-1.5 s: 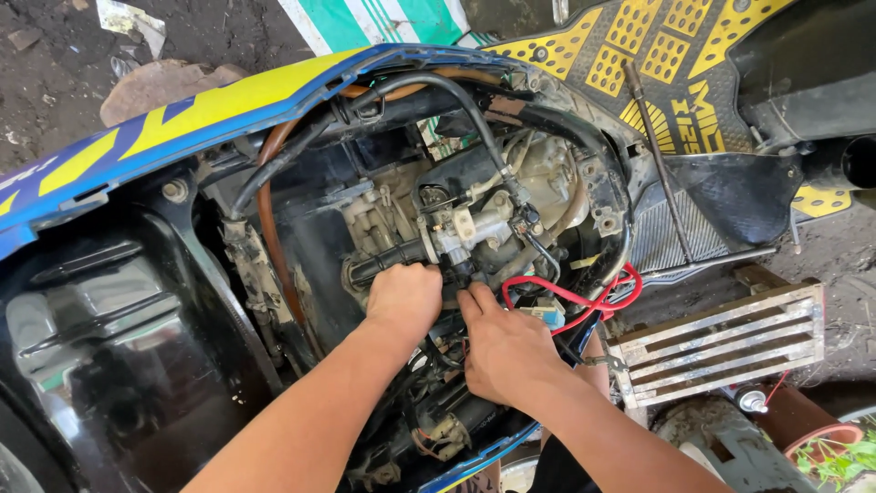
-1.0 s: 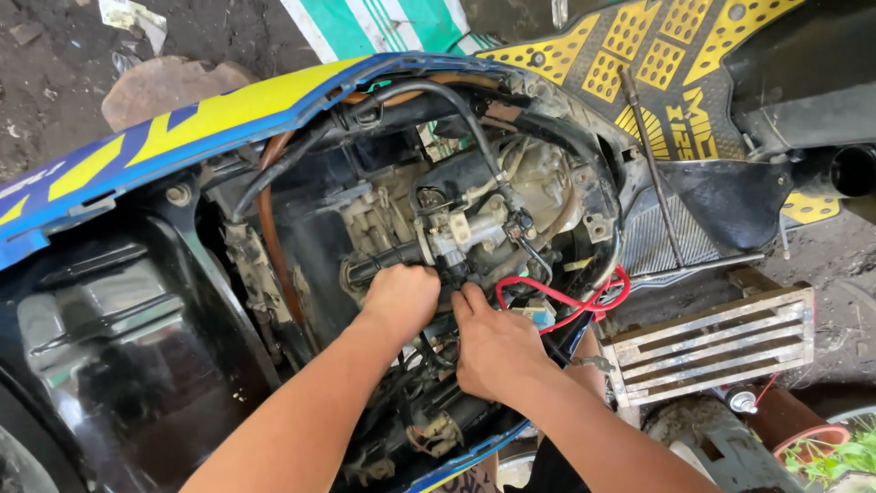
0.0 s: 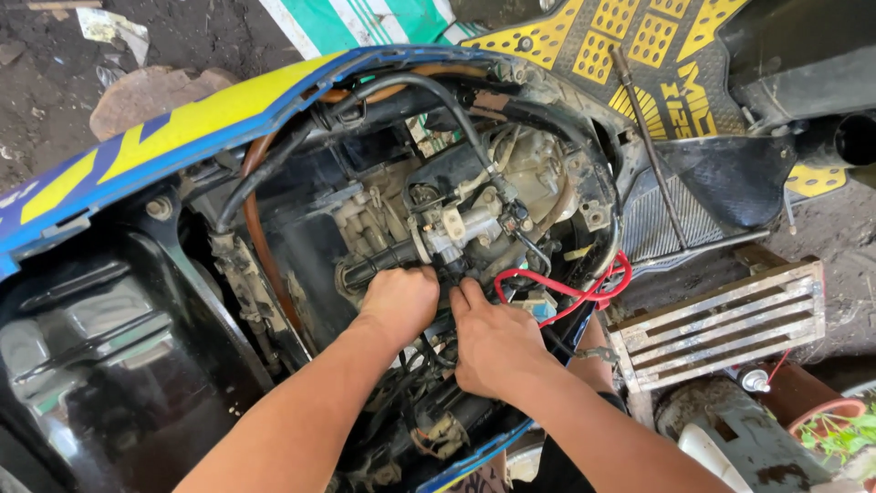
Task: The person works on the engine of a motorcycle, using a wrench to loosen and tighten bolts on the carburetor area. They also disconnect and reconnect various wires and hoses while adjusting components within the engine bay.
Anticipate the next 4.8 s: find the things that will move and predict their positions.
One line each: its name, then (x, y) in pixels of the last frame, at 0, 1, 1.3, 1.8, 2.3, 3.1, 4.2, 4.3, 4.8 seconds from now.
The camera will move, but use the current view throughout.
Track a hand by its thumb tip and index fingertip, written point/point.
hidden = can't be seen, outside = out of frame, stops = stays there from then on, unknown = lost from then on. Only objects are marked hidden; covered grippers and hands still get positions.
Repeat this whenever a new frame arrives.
left hand: (422, 290)/(423, 290) (409, 299)/(414, 291) (424, 289)/(421, 295) (426, 286)/(424, 289) (423, 286)/(415, 296) (407, 272)/(396, 267) (407, 275)/(398, 238) (413, 275)/(397, 235) (423, 282)/(398, 220)
right hand: (473, 360)/(456, 297) (464, 362)/(455, 285) (472, 356)/(456, 291) (472, 357)/(455, 291) (470, 361)/(456, 294) (469, 289)/(461, 282) (549, 397)/(544, 406) (539, 398)/(536, 404) (526, 353)/(528, 367)

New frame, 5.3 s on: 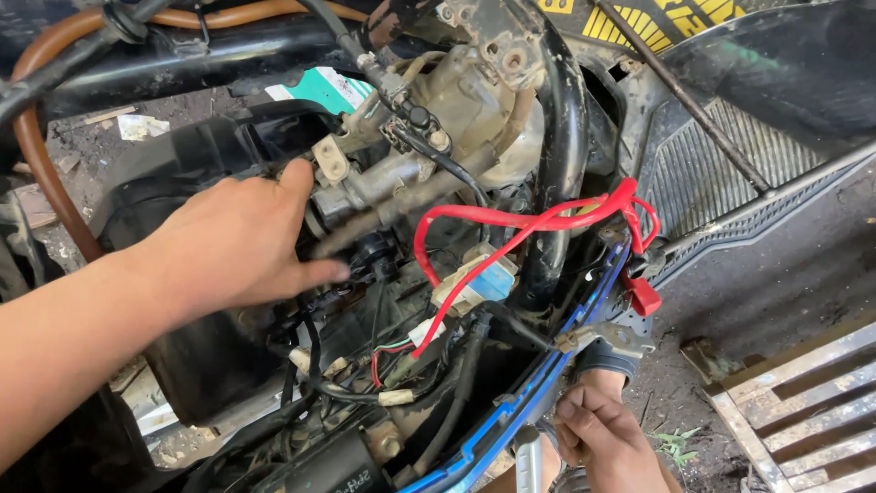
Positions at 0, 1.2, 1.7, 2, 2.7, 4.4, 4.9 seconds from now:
left hand: (342, 274)/(286, 210) (370, 282)/(307, 158) (365, 287)/(304, 165) (372, 282)/(307, 159) (371, 277)/(301, 158) (384, 251)/(309, 153) (379, 256)/(307, 155)
right hand: (568, 399)/(563, 419) (562, 398)/(549, 380) (556, 403)/(545, 390) (557, 400)/(560, 418) (534, 432)/(524, 426) unknown

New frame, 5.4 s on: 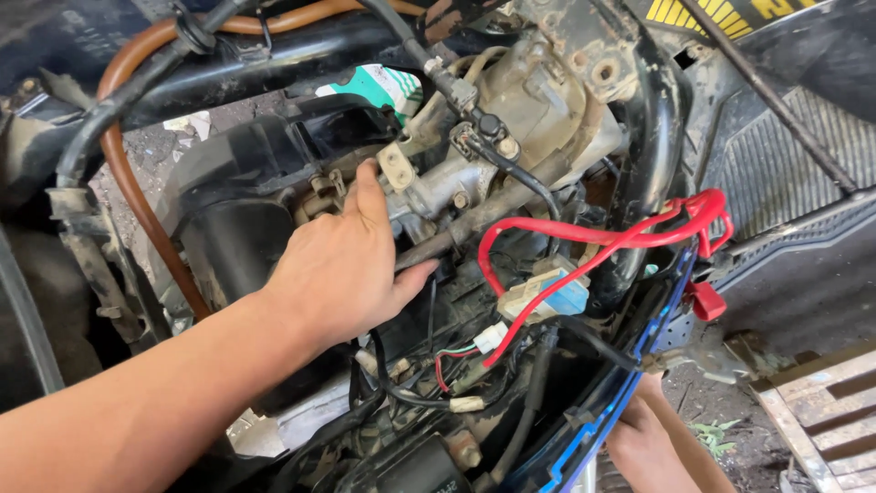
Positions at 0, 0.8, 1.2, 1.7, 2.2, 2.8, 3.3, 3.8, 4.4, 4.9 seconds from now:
left hand: (431, 265)/(365, 165) (435, 278)/(359, 171) (434, 274)/(359, 172) (432, 274)/(361, 171) (445, 272)/(352, 155) (430, 286)/(365, 155) (407, 273)/(376, 132) (364, 227)/(394, 144) (396, 231)/(411, 147) (349, 301)/(384, 285)

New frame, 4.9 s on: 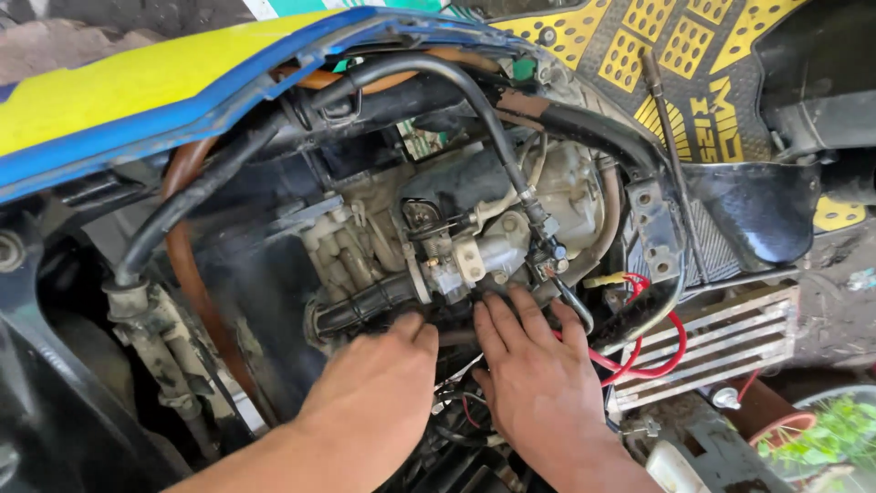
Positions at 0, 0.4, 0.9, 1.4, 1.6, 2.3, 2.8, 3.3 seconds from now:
black electrical connector plug: hidden (455, 315) (459, 316) (459, 316) (459, 317) (409, 335) hidden hidden
left hand: (401, 369)/(418, 345) (440, 323)/(437, 330) (444, 324)/(445, 329) (441, 328)/(440, 343) (442, 328)/(436, 343) (411, 389)/(447, 333) (423, 361)/(430, 352) (386, 251)/(421, 228)
right hand: (475, 370)/(480, 306) (471, 329)/(487, 325) (470, 312)/(487, 319) (469, 314)/(486, 321) (467, 316)/(487, 322) (535, 453)/(529, 400) (697, 435)/(688, 401) (706, 399)/(682, 372)

